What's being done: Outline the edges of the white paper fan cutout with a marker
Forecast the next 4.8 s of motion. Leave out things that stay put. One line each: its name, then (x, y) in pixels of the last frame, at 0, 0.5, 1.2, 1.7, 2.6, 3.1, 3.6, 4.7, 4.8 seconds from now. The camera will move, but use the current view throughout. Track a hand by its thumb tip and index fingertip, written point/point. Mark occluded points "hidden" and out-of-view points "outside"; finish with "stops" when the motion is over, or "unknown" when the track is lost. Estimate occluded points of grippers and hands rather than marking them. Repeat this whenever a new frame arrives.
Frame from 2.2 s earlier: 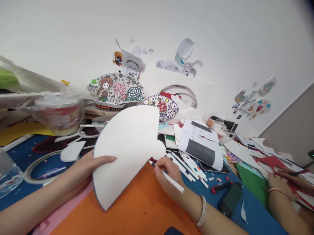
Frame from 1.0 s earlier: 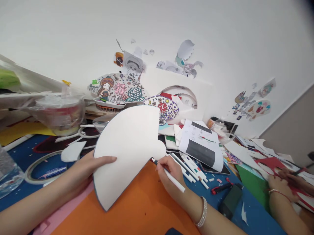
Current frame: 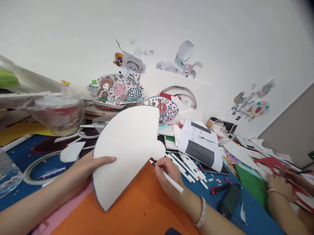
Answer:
white paper fan cutout: (127, 148) (127, 148) (131, 153) (157, 128) (126, 132) (132, 128) (140, 121) (154, 177) (158, 189)
white marker with dark band: (168, 178) (173, 174) (180, 156) (192, 155) (177, 160) (179, 165) (196, 155) (185, 168) (169, 176)
left hand: (118, 155)/(114, 145) (119, 156)/(114, 147) (117, 163)/(120, 146) (124, 165)/(127, 155) (133, 164)/(133, 169) (149, 180)/(147, 170) (115, 160)/(116, 161) (128, 162)/(126, 160) (133, 167)/(130, 165)
right hand: (158, 167)/(156, 170) (163, 161)/(162, 162) (171, 150)/(171, 150) (185, 145)/(187, 145) (161, 158)/(165, 155) (159, 158)/(167, 157) (187, 145)/(188, 146) (174, 156)/(164, 155) (157, 171)/(153, 168)

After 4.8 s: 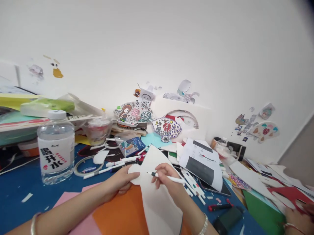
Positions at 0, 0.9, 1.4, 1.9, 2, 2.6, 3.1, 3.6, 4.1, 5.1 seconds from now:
white paper fan cutout: (159, 191) (158, 197) (158, 197) (159, 199) (158, 199) (157, 198) (157, 195) (156, 193) stops
white marker with dark band: (167, 178) (158, 181) (158, 181) (159, 182) (159, 182) (160, 182) (160, 180) stops
left hand: (143, 169)/(140, 170) (143, 173)/(139, 176) (142, 174)/(139, 176) (142, 174)/(139, 176) (143, 173)/(139, 176) (142, 172)/(137, 174) (141, 171)/(138, 174) (142, 172)/(142, 170) (142, 171)/(140, 172) (142, 173)/(138, 176)
right hand: (159, 171)/(156, 171) (152, 175)/(152, 185) (152, 175)/(152, 185) (153, 174)/(153, 185) (153, 174)/(153, 185) (154, 174)/(154, 185) (155, 172)/(154, 183) (157, 170)/(154, 182) (158, 169)/(154, 181) (157, 169)/(151, 179)

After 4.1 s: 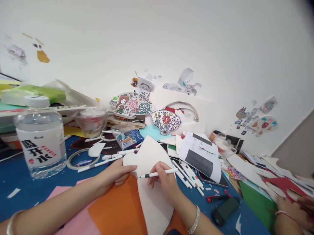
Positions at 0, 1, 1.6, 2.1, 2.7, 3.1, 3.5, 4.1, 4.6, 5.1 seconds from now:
right hand: (156, 163)/(152, 175) (156, 163)/(149, 173) (156, 163)/(149, 173) (155, 164)/(148, 174) (156, 164)/(149, 176) (154, 165)/(150, 178) (152, 169)/(152, 176) stops

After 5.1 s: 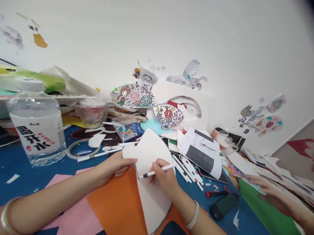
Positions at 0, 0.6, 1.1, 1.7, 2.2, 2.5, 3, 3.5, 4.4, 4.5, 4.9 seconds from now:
white paper fan cutout: (153, 179) (153, 178) (152, 176) (151, 169) stops
left hand: (139, 158)/(140, 156) (139, 158)/(140, 156) (139, 157)/(135, 160) (137, 155)/(123, 165) stops

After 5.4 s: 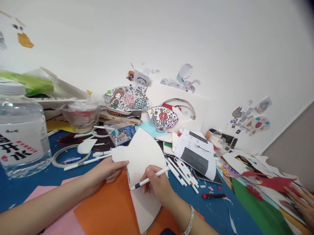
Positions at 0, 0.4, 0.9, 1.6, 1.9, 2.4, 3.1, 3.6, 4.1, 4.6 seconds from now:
white paper fan cutout: (144, 172) (144, 172) (144, 172) (144, 171) (144, 171) (143, 172) (141, 164) stops
left hand: (131, 160)/(115, 171) (131, 160)/(115, 172) (131, 160)/(116, 171) (132, 161)/(116, 173) (132, 161)/(115, 172) (131, 161)/(118, 169) (127, 157)/(121, 166) stops

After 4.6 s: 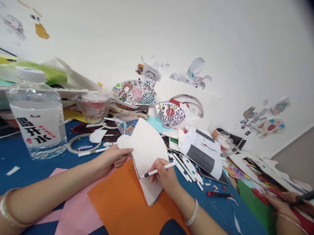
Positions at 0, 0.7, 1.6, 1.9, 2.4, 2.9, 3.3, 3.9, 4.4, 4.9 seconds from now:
white paper fan cutout: (148, 156) (147, 156) (146, 153) (145, 153) (145, 153) (145, 153) (142, 148) stops
left hand: (135, 149)/(129, 157) (136, 149)/(129, 157) (132, 147)/(126, 154) (132, 146)/(126, 153) (133, 147)/(125, 153) (133, 147)/(125, 153) (130, 143)/(124, 150) stops

